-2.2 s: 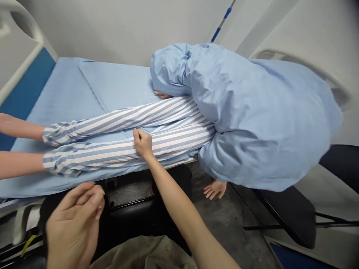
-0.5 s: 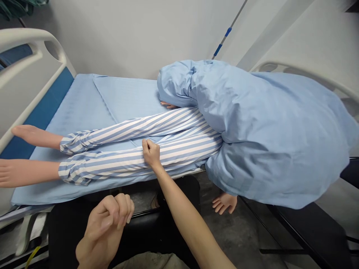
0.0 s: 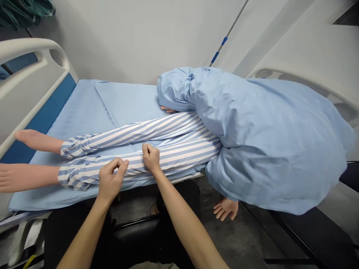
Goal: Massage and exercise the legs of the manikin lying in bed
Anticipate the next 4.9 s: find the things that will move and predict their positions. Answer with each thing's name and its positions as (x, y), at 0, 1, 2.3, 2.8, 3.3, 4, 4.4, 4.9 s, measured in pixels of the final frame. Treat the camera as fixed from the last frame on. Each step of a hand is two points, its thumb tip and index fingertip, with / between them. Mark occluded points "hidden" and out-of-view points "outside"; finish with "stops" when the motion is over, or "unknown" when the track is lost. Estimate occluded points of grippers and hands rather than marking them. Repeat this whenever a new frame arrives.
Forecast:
left hand: (129, 164)/(125, 173) (146, 147)/(148, 151) (163, 140)/(160, 151) (169, 136)/(170, 147) (170, 137)/(170, 149) (178, 133)/(178, 141) (178, 136)/(178, 144) (182, 137)/(181, 144)
right hand: (144, 145)/(147, 154) (157, 141)/(159, 151) (170, 138)/(172, 148) (176, 137)/(174, 146) (177, 135)/(177, 146) (183, 136)/(182, 145) (186, 132)/(187, 143) (189, 135)/(188, 145)

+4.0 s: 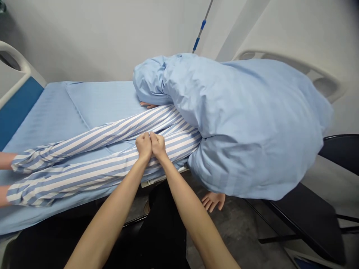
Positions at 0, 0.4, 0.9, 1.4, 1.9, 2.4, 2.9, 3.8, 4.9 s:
left hand: (147, 130)/(148, 138) (149, 133)/(149, 142) (153, 134)/(152, 142) (160, 131)/(159, 140) (162, 133)/(161, 140) (169, 125)/(169, 132) (168, 129)/(171, 131) (42, 162)/(37, 174) (36, 173)/(46, 174)
right hand: (151, 132)/(152, 142) (152, 128)/(156, 139) (158, 131)/(159, 141) (164, 129)/(164, 139) (167, 127)/(170, 137) (175, 124)/(173, 134) (179, 118)/(182, 128) (181, 123)/(185, 131) (14, 171)/(25, 182)

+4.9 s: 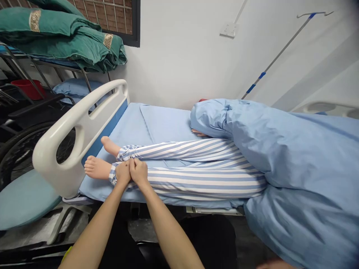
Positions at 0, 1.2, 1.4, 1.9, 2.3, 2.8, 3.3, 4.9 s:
left hand: (130, 163)/(131, 165) (136, 158)/(136, 165) (142, 158)/(142, 165) (149, 162)/(145, 170) stops
right hand: (131, 158)/(132, 167) (139, 159)/(138, 168) (149, 159)/(149, 169) outside/(197, 259) outside/(194, 268) outside (214, 259)/(213, 261) unknown

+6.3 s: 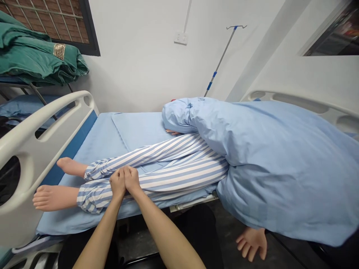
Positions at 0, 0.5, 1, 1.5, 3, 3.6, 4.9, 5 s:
left hand: (123, 170)/(125, 176) (129, 170)/(126, 179) (138, 165)/(138, 173) (142, 167)/(140, 176) (158, 162)/(157, 170) (166, 165)/(164, 172) (177, 162)/(178, 169) (179, 161)/(179, 168)
right hand: (126, 166)/(124, 176) (134, 167)/(133, 176) (141, 164)/(140, 173) (146, 163)/(147, 172) (164, 160)/(162, 169) (171, 158)/(171, 167) (183, 159)/(181, 166) (185, 158)/(183, 166)

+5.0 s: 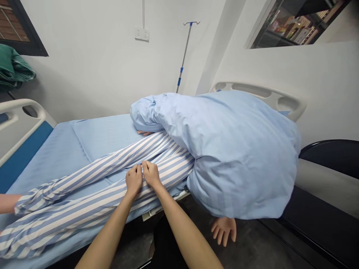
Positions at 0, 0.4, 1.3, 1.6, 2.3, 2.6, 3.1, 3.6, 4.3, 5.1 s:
left hand: (140, 165)/(141, 173) (146, 163)/(148, 170) (153, 157)/(154, 165) (153, 159)/(156, 165) (160, 156)/(161, 164) (162, 152)/(164, 160) (162, 155)/(165, 162) (125, 163)/(127, 175) (43, 203)/(45, 216) (34, 203)/(47, 209)
right hand: (144, 162)/(144, 171) (149, 158)/(149, 167) (157, 155)/(157, 164) (156, 155)/(157, 163) (164, 152)/(164, 161) (167, 151)/(166, 159) (174, 144)/(176, 152) (173, 147)/(176, 155) (162, 150)/(166, 158) (38, 205)/(38, 218)

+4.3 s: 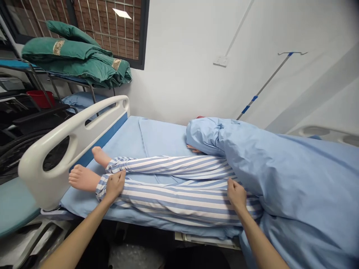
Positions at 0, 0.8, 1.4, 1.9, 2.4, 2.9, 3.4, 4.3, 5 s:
left hand: (125, 170)/(123, 180) (122, 168)/(125, 176) (123, 168)/(125, 176) (129, 171)/(131, 177) (134, 169)/(134, 178) (136, 170)/(135, 179) (141, 167)/(139, 177) (148, 171)/(147, 181) (159, 170)/(157, 179)
right hand: (227, 178)/(228, 188) (125, 170)/(121, 180) (126, 169)/(122, 179) (132, 172)/(128, 180) (138, 170)/(133, 178) (141, 171)/(138, 180) (146, 172)/(143, 181) (154, 172)/(152, 182) (162, 172)/(158, 180)

